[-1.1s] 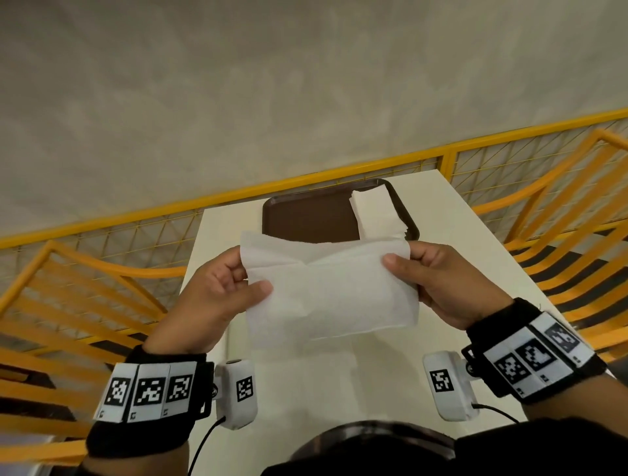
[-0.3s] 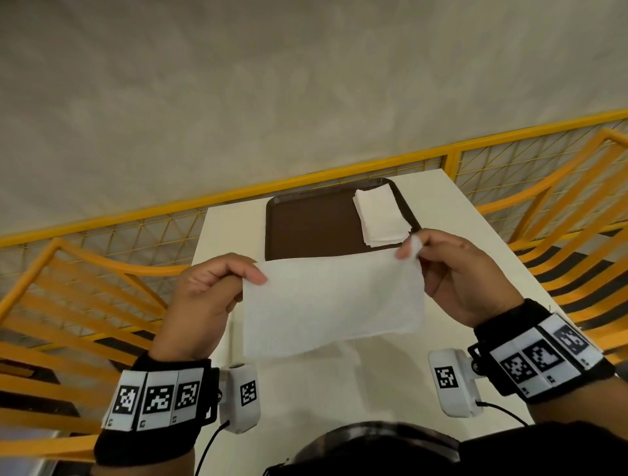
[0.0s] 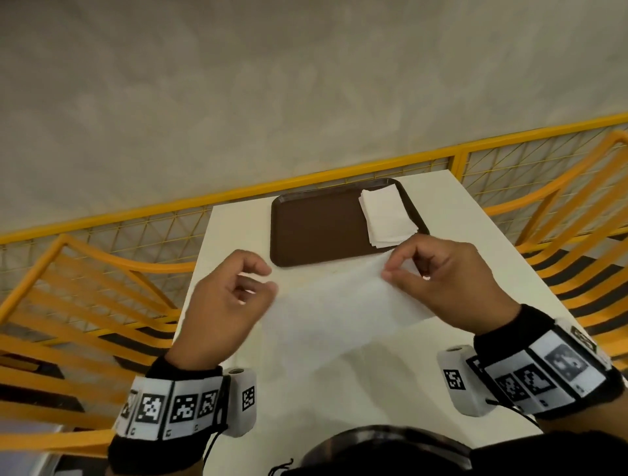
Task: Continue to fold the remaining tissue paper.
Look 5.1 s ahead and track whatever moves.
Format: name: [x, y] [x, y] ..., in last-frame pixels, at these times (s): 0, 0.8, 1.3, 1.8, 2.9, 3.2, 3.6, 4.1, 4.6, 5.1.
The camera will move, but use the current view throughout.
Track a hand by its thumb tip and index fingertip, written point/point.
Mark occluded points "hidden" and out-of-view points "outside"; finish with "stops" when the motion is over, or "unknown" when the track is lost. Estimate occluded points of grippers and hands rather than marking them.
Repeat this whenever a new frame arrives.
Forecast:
white tissue sheet: [339, 312] [200, 325] [202, 323] [202, 323] hidden hidden hidden hidden hidden hidden
white tissue sheet: [309, 395] [309, 395] [309, 395] [320, 361] [326, 300] [325, 290] [308, 309] [295, 274] [309, 299] [305, 344]
left hand: [272, 287]/[275, 270] [178, 334]/[176, 336] [246, 335]/[229, 329] [288, 363]/[282, 362] [284, 303]/[267, 265] [274, 298]/[246, 253] [296, 317]/[284, 268] [253, 291]/[257, 253] [230, 321]/[237, 294] [302, 355]/[302, 318]
right hand: [382, 273]/[388, 272] [348, 316]/[340, 312] [366, 341]/[357, 336] [390, 349]/[383, 344] [364, 274]/[358, 263] [360, 266]/[358, 240] [323, 284]/[300, 268] [349, 274]/[336, 253] [363, 261]/[351, 252] [326, 336]/[310, 337]

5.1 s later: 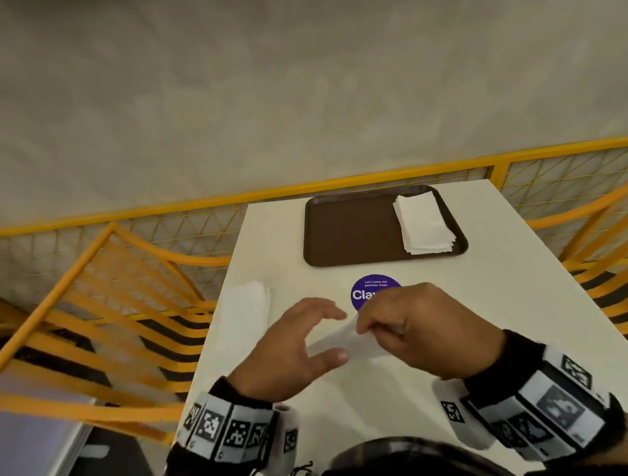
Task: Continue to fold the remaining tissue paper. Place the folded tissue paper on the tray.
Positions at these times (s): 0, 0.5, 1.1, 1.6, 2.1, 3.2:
white tissue sheet: [348, 342] [241, 328] hidden hidden hidden hidden
stack of folded white tissues: [238, 324] [238, 324] [251, 307] [367, 282] [423, 291] [433, 314]
left hand: [350, 351]/[347, 316] [224, 319]/[221, 328] [257, 330]/[232, 333] [338, 283]/[337, 283] [352, 310]/[342, 286] [368, 352]/[365, 316]
right hand: [373, 335]/[358, 334] [378, 341]/[366, 339] [387, 353]/[380, 349] [379, 360]/[373, 335] [427, 335]/[431, 321] [448, 348]/[451, 314]

